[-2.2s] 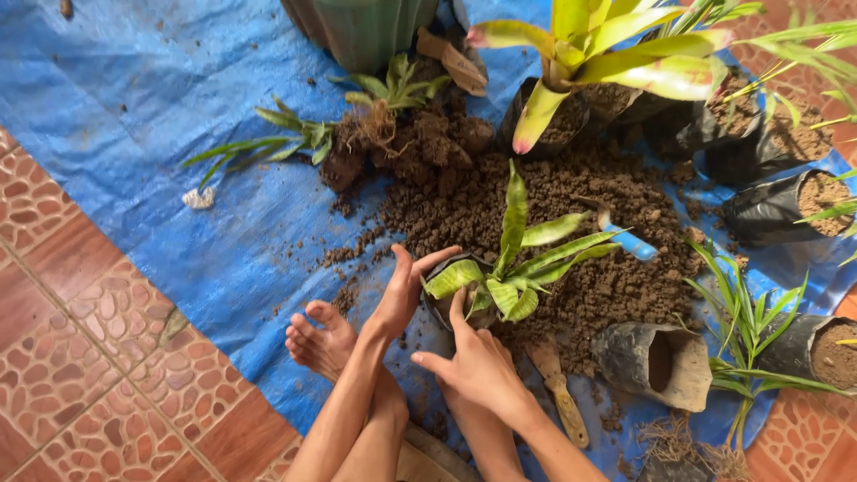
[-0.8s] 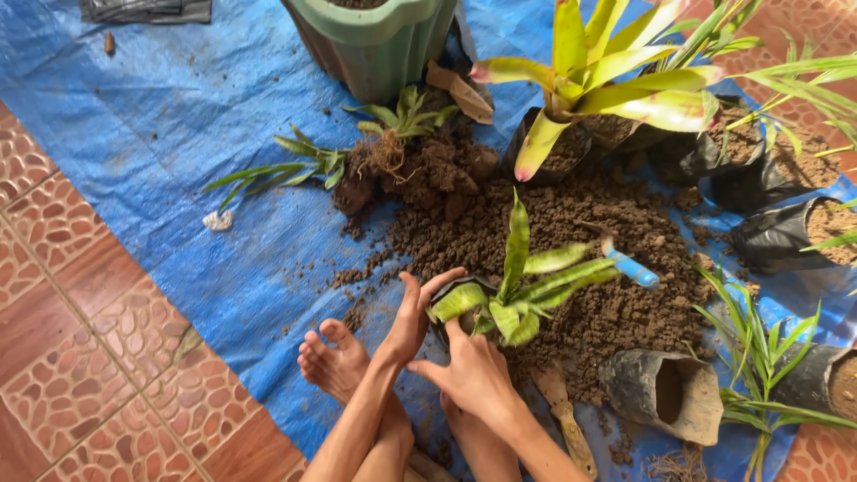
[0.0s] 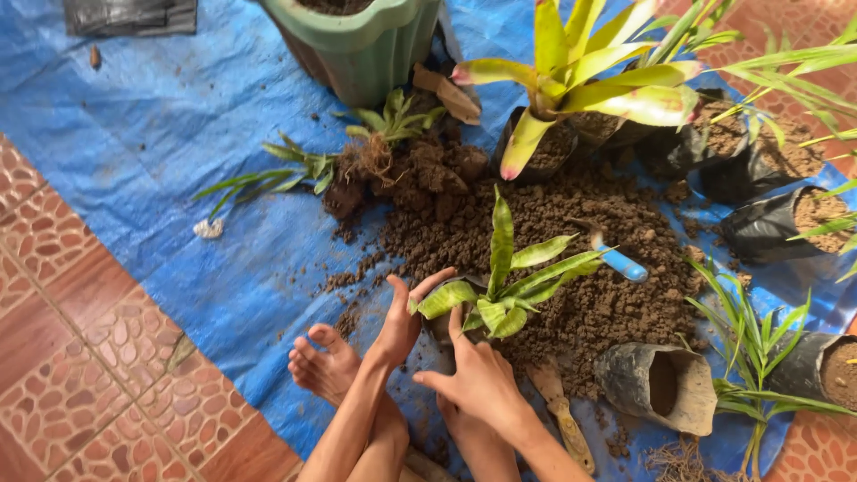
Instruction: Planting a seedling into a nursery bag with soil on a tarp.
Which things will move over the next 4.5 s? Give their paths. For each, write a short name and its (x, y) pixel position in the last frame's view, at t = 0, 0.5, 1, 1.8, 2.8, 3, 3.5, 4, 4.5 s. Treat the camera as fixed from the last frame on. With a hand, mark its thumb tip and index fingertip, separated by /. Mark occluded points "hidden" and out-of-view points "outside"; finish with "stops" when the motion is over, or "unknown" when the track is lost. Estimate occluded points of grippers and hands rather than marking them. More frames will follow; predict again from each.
left hand: (390, 279)/(455, 270) (396, 278)/(459, 274) (388, 277)/(456, 270) (396, 280)/(460, 272) (361, 294)/(434, 273) (361, 294)/(431, 273) (353, 293)/(424, 273) stops
right hand: (418, 376)/(460, 307) (408, 364)/(443, 327) (407, 366)/(440, 313) (421, 381)/(453, 314) (440, 387)/(455, 321) (438, 383)/(447, 321) (449, 389)/(466, 334) (454, 379)/(461, 326) (452, 381)/(449, 328)

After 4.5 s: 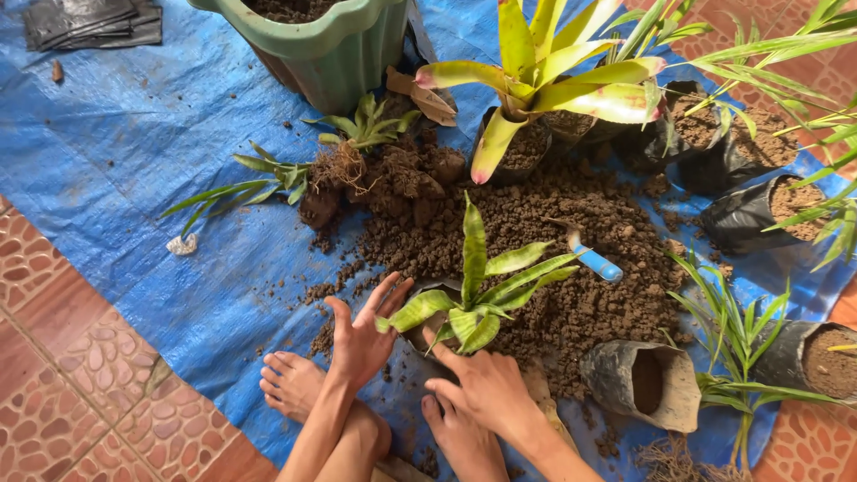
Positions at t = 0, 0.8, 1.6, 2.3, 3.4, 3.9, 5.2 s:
black nursery bag with broad-leaved seedling: (447, 319) (444, 310) (451, 316) (450, 306) (453, 303) (449, 299) (445, 297)
left hand: (325, 300)/(399, 275) (372, 277)/(426, 265) (395, 258)/(448, 269) (384, 280)/(437, 277) (440, 263)/(466, 278) (421, 243)/(469, 275) (419, 246)/(465, 279)
right hand: (433, 383)/(429, 331) (445, 392)/(457, 345) (467, 383)/(502, 336) (491, 335)/(504, 303) (442, 346)/(463, 322) (440, 330)/(461, 307) (456, 330)/(468, 304)

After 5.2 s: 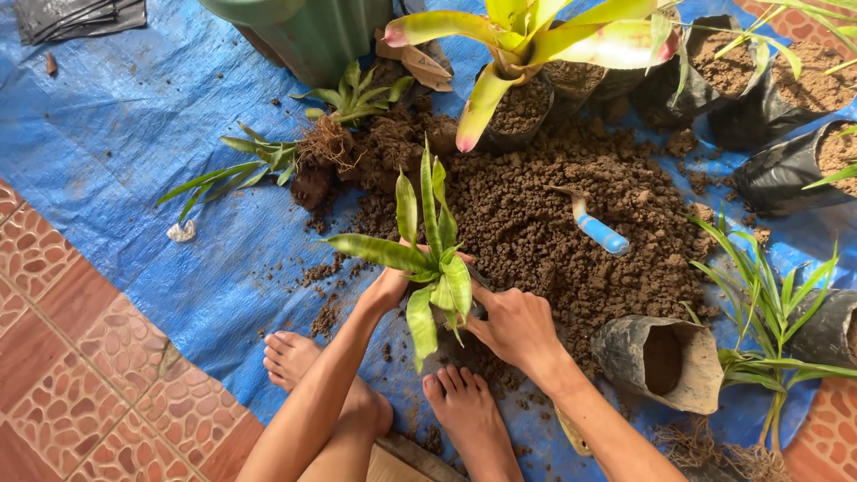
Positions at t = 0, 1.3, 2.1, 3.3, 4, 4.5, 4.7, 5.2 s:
black nursery bag with broad-leaved seedling: (441, 281) (436, 287) (436, 286) (445, 288) (447, 286) (447, 297) stops
left hand: (416, 226)/(469, 259) (400, 234)/(456, 256) (456, 381)/(457, 375) (387, 239)/(404, 250) (380, 253)/(425, 237) (386, 259)/(389, 250) (368, 261)/(380, 264) (382, 268)/(411, 258)
right hand: (458, 314)/(472, 286) (443, 347)/(456, 324) (465, 321)/(463, 275) (426, 368)/(455, 321) (409, 372)/(443, 332) (475, 370)/(478, 350) (456, 385)/(462, 378) (456, 383)/(469, 339)

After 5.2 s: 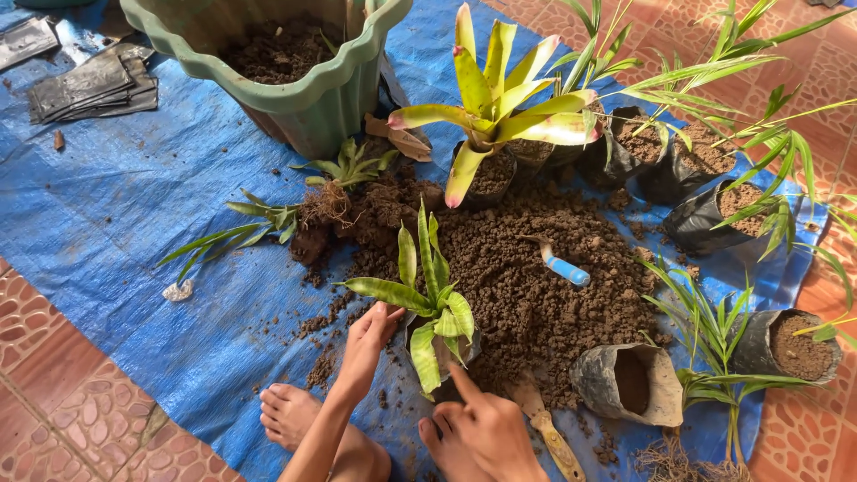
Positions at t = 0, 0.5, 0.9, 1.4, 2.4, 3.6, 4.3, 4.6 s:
left hand: (382, 305)/(404, 298) (373, 293)/(420, 298) (373, 295)/(414, 301) (376, 296)/(415, 302) (362, 306)/(407, 306) (363, 326)/(394, 313) stops
right hand: (450, 410)/(458, 368) (402, 377)/(431, 366) (413, 376)/(432, 337) (420, 380)/(440, 341) (403, 370)/(424, 352) (389, 399)/(416, 362) (382, 403)/(414, 356) (418, 397)/(423, 344)

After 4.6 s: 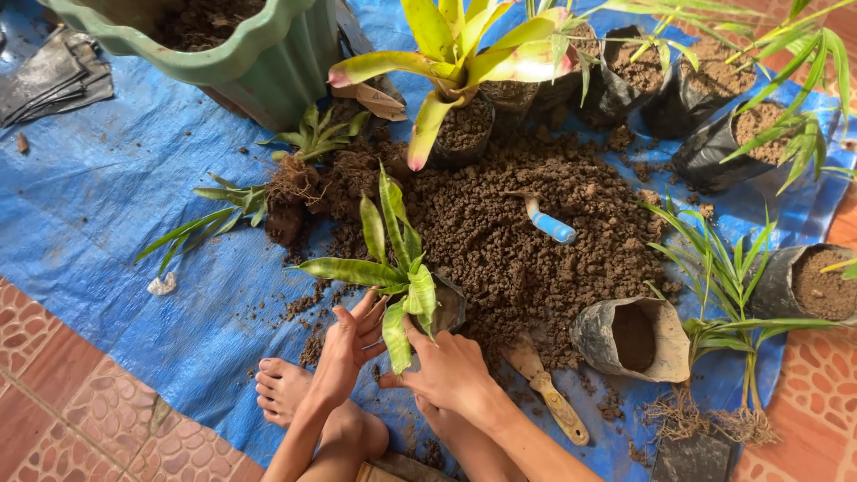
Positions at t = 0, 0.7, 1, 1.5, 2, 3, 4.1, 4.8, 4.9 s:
left hand: (338, 312)/(376, 291) (345, 313)/(380, 301) (361, 315)/(387, 306) (357, 313)/(387, 302) (345, 308)/(391, 303) (325, 296)/(377, 299) (335, 291)/(386, 295) (327, 297)/(377, 301) (326, 296)/(378, 301)
right hand: (405, 377)/(410, 321) (403, 390)/(408, 333) (414, 380)/(412, 323) (410, 376)/(411, 318) (401, 387)/(408, 329) (410, 368)/(433, 312) (404, 390)/(418, 359) (416, 370)/(412, 317) (410, 375)/(413, 321)

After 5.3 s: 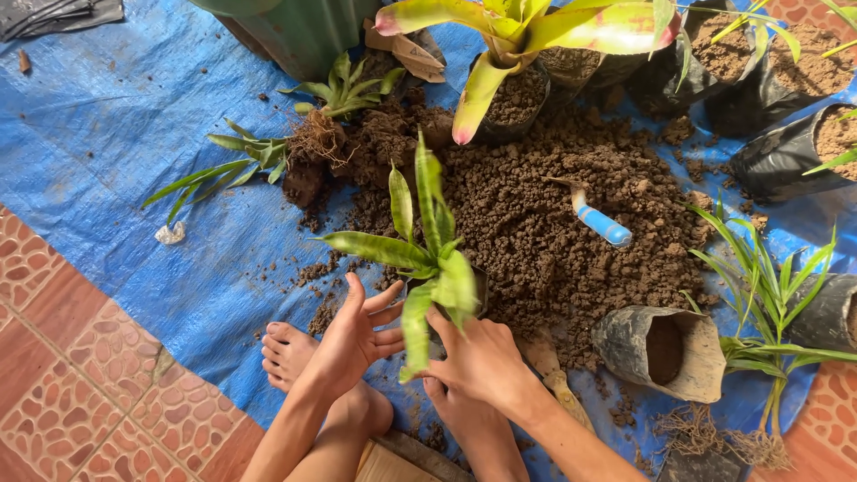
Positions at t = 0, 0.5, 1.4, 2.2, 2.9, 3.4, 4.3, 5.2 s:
black nursery bag with broad-leaved seedling: (443, 288) (443, 288) (446, 273) (517, 344) (491, 344) (452, 345) (448, 293) (448, 293)
left hand: (347, 277)/(401, 284) (375, 290)/(370, 309) (455, 327)/(421, 239) (499, 443)/(513, 292) (490, 426)/(486, 328) (461, 422)/(452, 315) (428, 362)/(389, 278) (364, 319)/(360, 316)
right hand: (409, 376)/(434, 312) (466, 375)/(471, 344) (463, 400)/(470, 386) (506, 442)/(508, 338) (496, 432)/(483, 354) (467, 429)/(440, 335) (447, 395)/(452, 392) (555, 400)/(572, 398)

